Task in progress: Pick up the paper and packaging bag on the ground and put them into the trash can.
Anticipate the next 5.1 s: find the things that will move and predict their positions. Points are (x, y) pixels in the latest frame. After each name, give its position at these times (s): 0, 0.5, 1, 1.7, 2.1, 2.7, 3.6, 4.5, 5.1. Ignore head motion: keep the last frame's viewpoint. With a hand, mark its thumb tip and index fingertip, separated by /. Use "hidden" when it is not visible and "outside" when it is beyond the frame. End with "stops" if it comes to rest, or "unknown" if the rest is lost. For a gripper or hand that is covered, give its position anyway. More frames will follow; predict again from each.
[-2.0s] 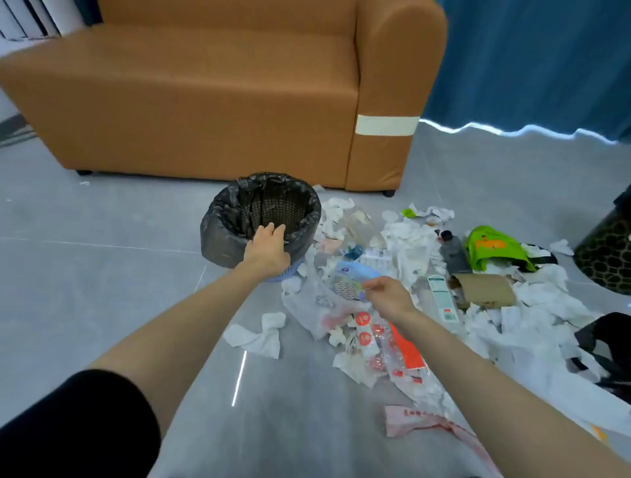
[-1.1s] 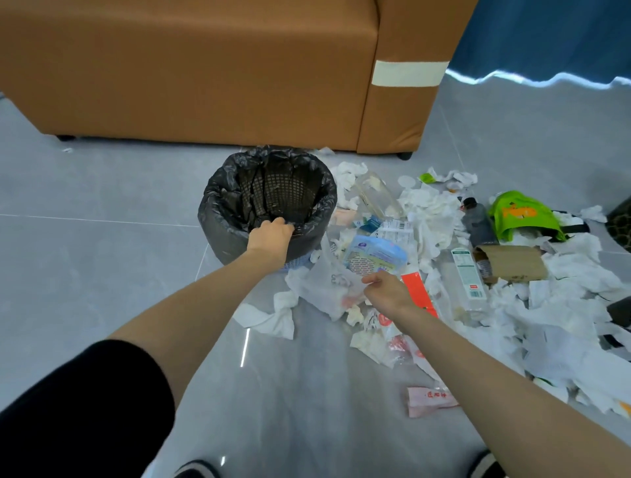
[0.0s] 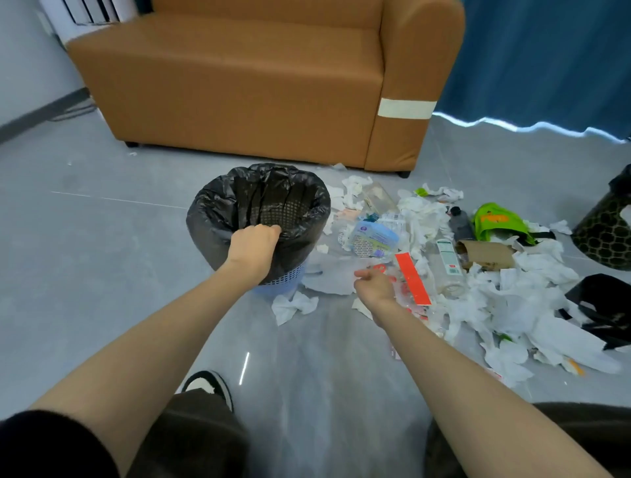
trash can with black liner: (259, 224) (229, 230) (244, 217) (253, 242) stops
crumpled white tissue: (293, 306) (287, 306) (304, 295) (295, 224) (267, 256) stops
pink and red wrapper: (394, 352) (394, 352) (394, 352) (394, 352) (394, 352) (454, 352) (373, 350) (260, 201) (270, 247)
left hand: (256, 243)/(270, 230) (233, 258)/(244, 246) (242, 247)/(254, 238) (250, 274)/(263, 260) (254, 279)/(271, 258) (345, 299)/(356, 282) (337, 342)/(345, 324) (263, 206)/(265, 211) (260, 256)/(263, 245)
right hand: (359, 285)/(354, 273) (293, 303)/(283, 301) (311, 297)/(307, 294) (304, 223)/(292, 211) (326, 228)/(318, 217) (407, 336)/(401, 322) (388, 365)/(392, 367) (320, 214)/(307, 209) (297, 241)/(282, 234)

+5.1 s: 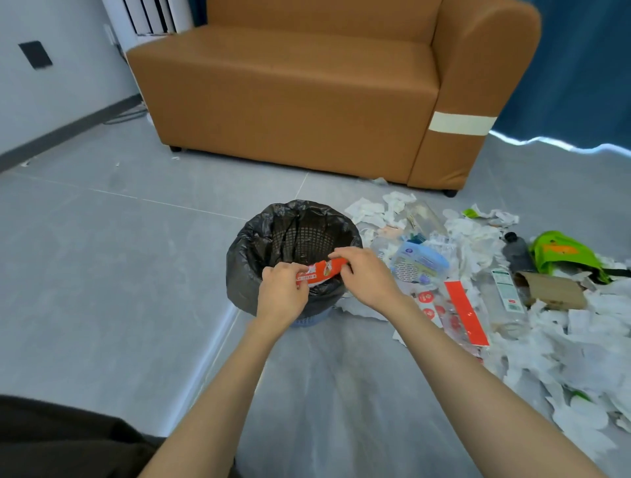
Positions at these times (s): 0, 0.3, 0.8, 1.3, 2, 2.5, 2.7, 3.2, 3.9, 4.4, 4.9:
pink and red wrapper: (320, 270) (327, 269) (346, 273) (348, 274) (308, 302) (308, 302) (308, 302) (308, 302) (322, 292) (319, 299) (311, 294)
clear packaging bag with red strip: (454, 313) (454, 313) (450, 315) (449, 299) (389, 228) (313, 256) (294, 247) (287, 273) (286, 265) (272, 270) (272, 270)
left hand: (304, 277)/(307, 265) (337, 292)/(333, 263) (339, 296)/(350, 266) (335, 298)/(349, 266) (374, 239)/(367, 236) (306, 234)/(314, 241) (274, 250)/(274, 243) (280, 271)/(284, 255) (298, 288)/(300, 280) (299, 278)/(300, 271) (339, 307)/(337, 294)
right hand: (345, 263)/(329, 253) (410, 291)/(401, 274) (449, 362)/(431, 356) (462, 333)/(451, 313) (438, 227)/(455, 226) (365, 273)/(378, 270) (348, 270)/(342, 267) (336, 308)/(320, 302) (359, 306)/(338, 287) (366, 308)/(347, 296) (421, 351)/(414, 330)

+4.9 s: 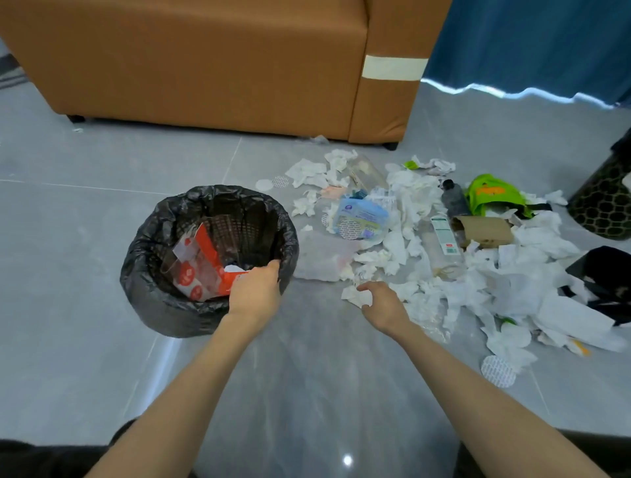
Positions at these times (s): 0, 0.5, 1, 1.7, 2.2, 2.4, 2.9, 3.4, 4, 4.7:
white tissue scrap: (356, 296) (356, 296) (356, 296) (352, 306) (344, 286) (332, 231) (229, 202) hidden hidden hidden
torn white tissue strip: hidden hidden (394, 294) (379, 333) (374, 270) (372, 235) (257, 221) (254, 251) stops
folded white tissue: hidden hidden hidden (343, 327) (343, 327) (343, 327) (343, 327) (343, 327) (343, 327) (335, 294)
left hand: (274, 275)/(272, 261) (292, 265)/(286, 245) (344, 306)/(357, 289) (341, 334)/(351, 317) (334, 291)/(335, 286) (327, 240)/(328, 238) (227, 209)/(209, 179) (218, 236)/(215, 206) (274, 230)/(264, 207) (270, 252)/(271, 246)
right hand: (366, 306)/(359, 287) (368, 324)/(365, 321) (399, 309)/(395, 283) (387, 331)/(386, 331) (385, 266)/(389, 272) (380, 218)/(379, 221) (262, 196)/(263, 189) (302, 218)/(297, 211) (345, 281)/(343, 278) (330, 291)/(331, 293)

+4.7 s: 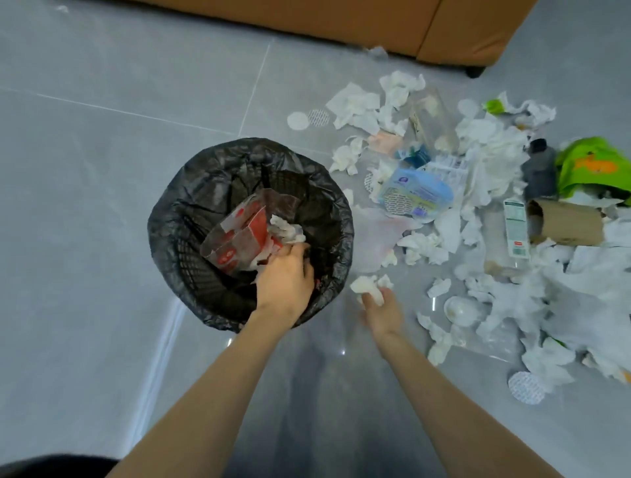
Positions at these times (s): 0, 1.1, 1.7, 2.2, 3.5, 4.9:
folded white tissue: (370, 288) hidden (265, 262) (265, 262) (265, 262) hidden
large white printed paper: hidden hidden outside outside outside (261, 216)

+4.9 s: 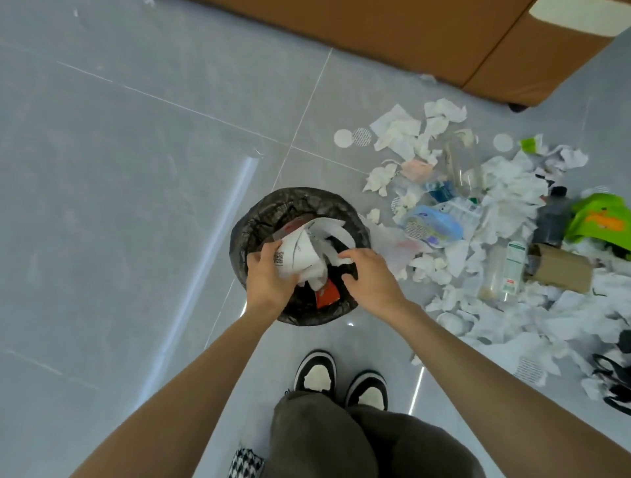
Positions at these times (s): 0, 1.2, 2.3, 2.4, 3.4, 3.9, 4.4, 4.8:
large white printed paper: (309, 250) (343, 257) (286, 235) stops
translucent white plastic bag: (393, 248) (393, 248) (393, 248) (382, 265) (365, 282) (384, 285) (411, 274) (359, 224)
small white tissue wad: (392, 301) (392, 301) (392, 301) (392, 301) (392, 301) (400, 313) (443, 289) (406, 242)
left hand: (298, 270)/(278, 239) (324, 261)/(323, 236) (331, 277)/(348, 247) (331, 270)/(351, 241) (374, 310)/(381, 278) (369, 289)/(383, 273) (393, 273)/(406, 255) (341, 229)/(342, 209)
right hand: (344, 270)/(339, 250) (363, 260)/(360, 256) (384, 298)/(384, 277) (377, 299)/(378, 272) (413, 318)/(413, 301) (393, 317)/(395, 310) (432, 291)/(443, 280) (402, 253)/(406, 235)

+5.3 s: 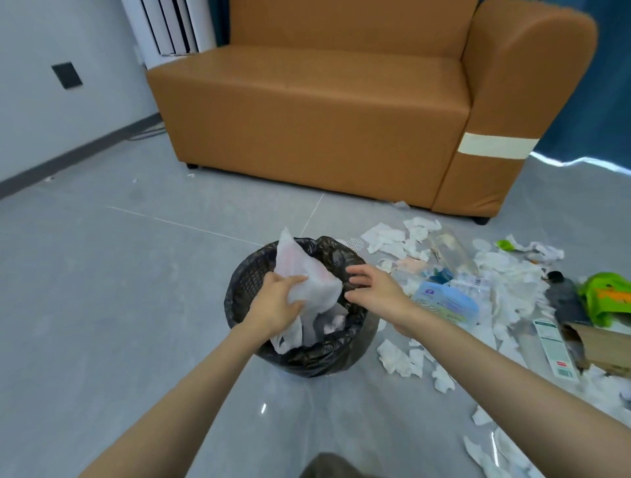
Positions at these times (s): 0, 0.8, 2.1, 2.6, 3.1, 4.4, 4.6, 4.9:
translucent white plastic bag: (305, 286) (311, 313) (298, 284) stops
crumpled white tissue piece: (396, 359) hidden (394, 358) (379, 384) (394, 386) (357, 363) (367, 363) (365, 363)
round patterned paper with tissue scrap: hidden hidden (392, 318) (392, 318) (392, 318) (409, 348) (399, 349) (406, 338)
left hand: (302, 298)/(305, 273) (291, 331)/(313, 319) (331, 302)/(355, 262) (347, 339)/(381, 314) (398, 396)/(382, 358) (360, 372)/(352, 359) (368, 385)/(360, 344) (358, 380)/(365, 364)
right hand: (343, 292)/(344, 268) (352, 312)/(345, 293) (403, 377)/(396, 349) (419, 381)/(400, 365) (391, 347)/(384, 314) (398, 351)/(397, 331) (380, 359)/(370, 328) (376, 352)/(365, 338)

